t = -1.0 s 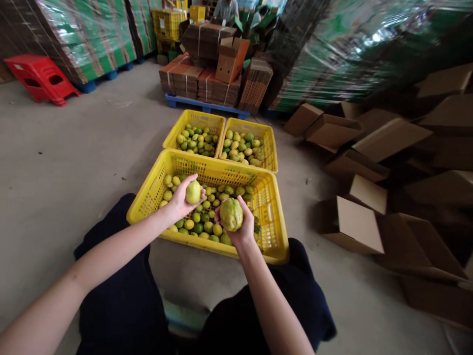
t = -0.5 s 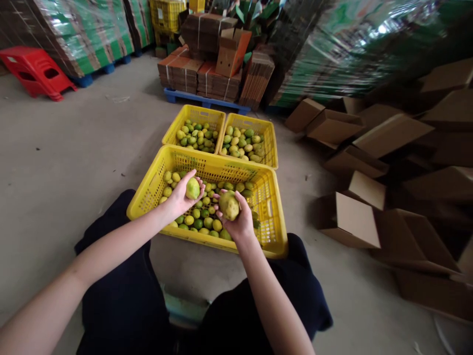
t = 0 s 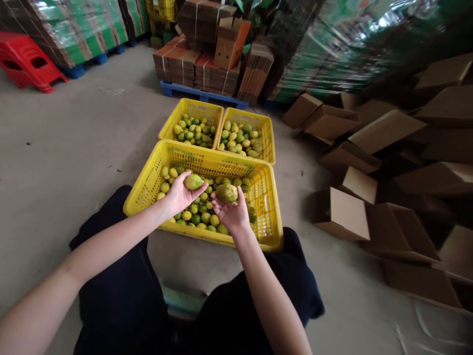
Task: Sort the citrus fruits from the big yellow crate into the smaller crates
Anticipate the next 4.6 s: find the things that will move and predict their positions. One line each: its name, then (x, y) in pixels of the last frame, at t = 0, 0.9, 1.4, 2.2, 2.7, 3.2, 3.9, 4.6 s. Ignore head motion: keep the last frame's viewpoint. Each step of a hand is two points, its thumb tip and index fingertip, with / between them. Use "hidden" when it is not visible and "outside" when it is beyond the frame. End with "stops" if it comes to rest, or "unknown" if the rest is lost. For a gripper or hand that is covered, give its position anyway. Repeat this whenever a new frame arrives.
small yellow-green lemon: (194, 181) (211, 183) (202, 178) (196, 185) (197, 188) (206, 214) hidden hidden
large bumpy olive-green lemon: (227, 193) (230, 192) (231, 189) (230, 198) (228, 198) (243, 191) (252, 207) (202, 248)
left hand: (190, 172)/(199, 175) (218, 196)/(212, 175) (203, 169)/(209, 171) (200, 168)/(203, 177) (200, 171)/(205, 183) (213, 218)/(216, 215) (179, 178)/(174, 175) (179, 208)/(179, 211)
right hand: (236, 186)/(219, 189) (220, 200)/(237, 183) (236, 189)/(234, 185) (235, 186)/(229, 187) (225, 192)/(225, 186) (249, 189)/(251, 184) (255, 202)/(257, 199) (197, 233)/(196, 235)

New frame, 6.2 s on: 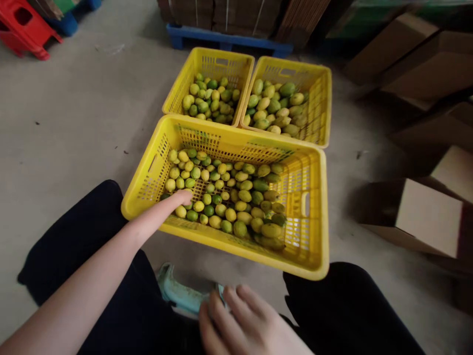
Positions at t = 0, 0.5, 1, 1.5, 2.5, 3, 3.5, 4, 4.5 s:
dark green lime: hidden hidden hidden hidden (225, 186) (220, 206) (225, 215) (220, 202) (225, 204)
round yellow lemon: hidden hidden (268, 228) (270, 238) (267, 213) (261, 216) (264, 221) (252, 226) (268, 218)
left hand: (192, 204)/(192, 203) (206, 212)/(202, 208) (226, 204)/(224, 209) (205, 210)/(212, 207) (228, 203)/(222, 168) (227, 223)/(218, 191) (223, 223)/(232, 208) (214, 183)/(223, 218) (228, 227)/(227, 186)
right hand: (217, 332)/(202, 326) (268, 232)/(260, 234) (263, 228)/(264, 213) (279, 240)/(271, 234) (246, 219)/(256, 200) (242, 225)/(268, 202) (246, 225)/(271, 210) (262, 202)/(242, 212) (251, 226)/(284, 204)

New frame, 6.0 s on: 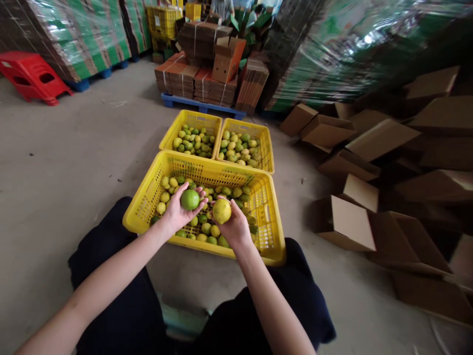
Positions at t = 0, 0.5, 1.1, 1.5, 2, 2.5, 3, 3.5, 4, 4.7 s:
dark green lime: (190, 199) (199, 215) (234, 205) (226, 206) (224, 208) (223, 208) (228, 211) (226, 215) (224, 222) (215, 213)
round yellow lemon: (222, 211) (213, 206) (207, 198) (206, 201) (203, 204) (194, 199) (194, 198) (196, 205) (196, 218) (189, 205)
left hand: (191, 186)/(199, 187) (197, 205)/(208, 188) (211, 203)/(208, 188) (213, 216)/(212, 192) (200, 191)/(205, 194) (197, 187)/(200, 192) (191, 184)/(200, 185) (195, 192)/(202, 193) (202, 200)/(206, 214) (187, 192)/(195, 184)
right hand: (228, 197)/(221, 197) (199, 214)/(201, 201) (220, 209)/(233, 192) (219, 214)/(222, 194) (226, 202)/(222, 206) (228, 203)/(226, 201) (234, 193)/(224, 202) (228, 200)/(221, 207) (227, 203)/(217, 214) (219, 199)/(218, 201)

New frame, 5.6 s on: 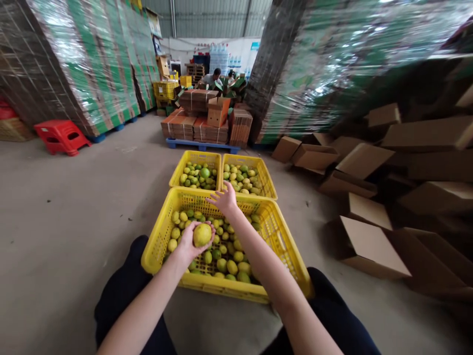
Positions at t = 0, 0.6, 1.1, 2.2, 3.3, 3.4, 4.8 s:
round yellow lemon: (202, 235) (192, 255) hidden hidden hidden hidden hidden
oval yellow lemon: hidden hidden hidden hidden (191, 247) (191, 249) (223, 235)
left hand: (203, 224)/(207, 220) (194, 247)/(198, 244) unknown
right hand: (221, 184)/(213, 187) (232, 271)/(231, 268) (244, 277)/(246, 275) (233, 245)/(236, 244) (219, 273)/(216, 269) (221, 271)/(215, 263) (235, 251)/(243, 233)

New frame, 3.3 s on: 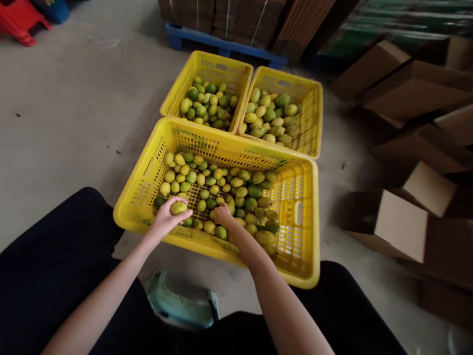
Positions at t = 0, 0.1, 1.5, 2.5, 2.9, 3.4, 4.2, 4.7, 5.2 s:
oval yellow lemon: (178, 208) (176, 211) (220, 225) (218, 217) (226, 215) (225, 200) (206, 208) (205, 202) (191, 207)
large ridged pale green lemon: hidden hidden (253, 238) (270, 242) (285, 251) (264, 223) (262, 230) (274, 229) (265, 244)
left hand: (192, 212)/(186, 208) (191, 213)/(184, 208) (232, 253)/(241, 213) (227, 232)/(223, 209) (231, 246)/(224, 199) (215, 198)/(222, 185) (211, 201)/(221, 198) (204, 182)/(219, 190) (199, 186)/(212, 186)
right hand: (213, 222)/(211, 217) (216, 221)/(211, 213) (236, 249)/(260, 223) (251, 253)/(272, 225) (260, 261)/(308, 229) (257, 239)/(262, 195) (290, 222)/(259, 213) (295, 211)/(271, 208) (277, 219)/(254, 220)

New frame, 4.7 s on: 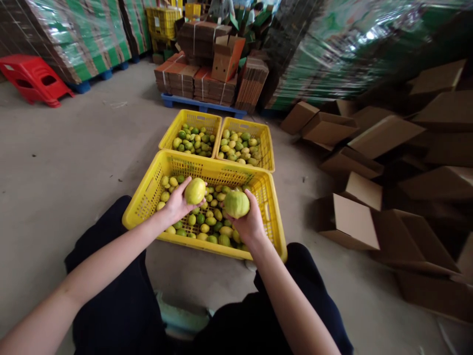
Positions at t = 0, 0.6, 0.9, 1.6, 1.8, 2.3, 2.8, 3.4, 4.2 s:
oval yellow lemon: (195, 191) (187, 193) (196, 205) (204, 218) (228, 205) (229, 202) (234, 196) (238, 210) (227, 220)
large ridged pale green lemon: (236, 203) (232, 211) (216, 206) (203, 199) (204, 190) (208, 198) (206, 189) (194, 188) (192, 217)
left hand: (194, 178)/(203, 184) (191, 179)/(198, 181) (199, 192)/(205, 196) (205, 195)/(208, 197) (209, 196)/(208, 183) (216, 215)/(215, 187) (199, 182)/(209, 185) (193, 178)/(198, 182) (203, 201)/(203, 213)
right hand: (243, 189)/(234, 192) (235, 194)/(225, 199) (221, 196)/(217, 194) (192, 218)/(200, 204) (213, 205)/(224, 197) (222, 211)/(232, 197) (240, 193)/(237, 191) (238, 191)/(234, 196) (226, 208)/(219, 217)

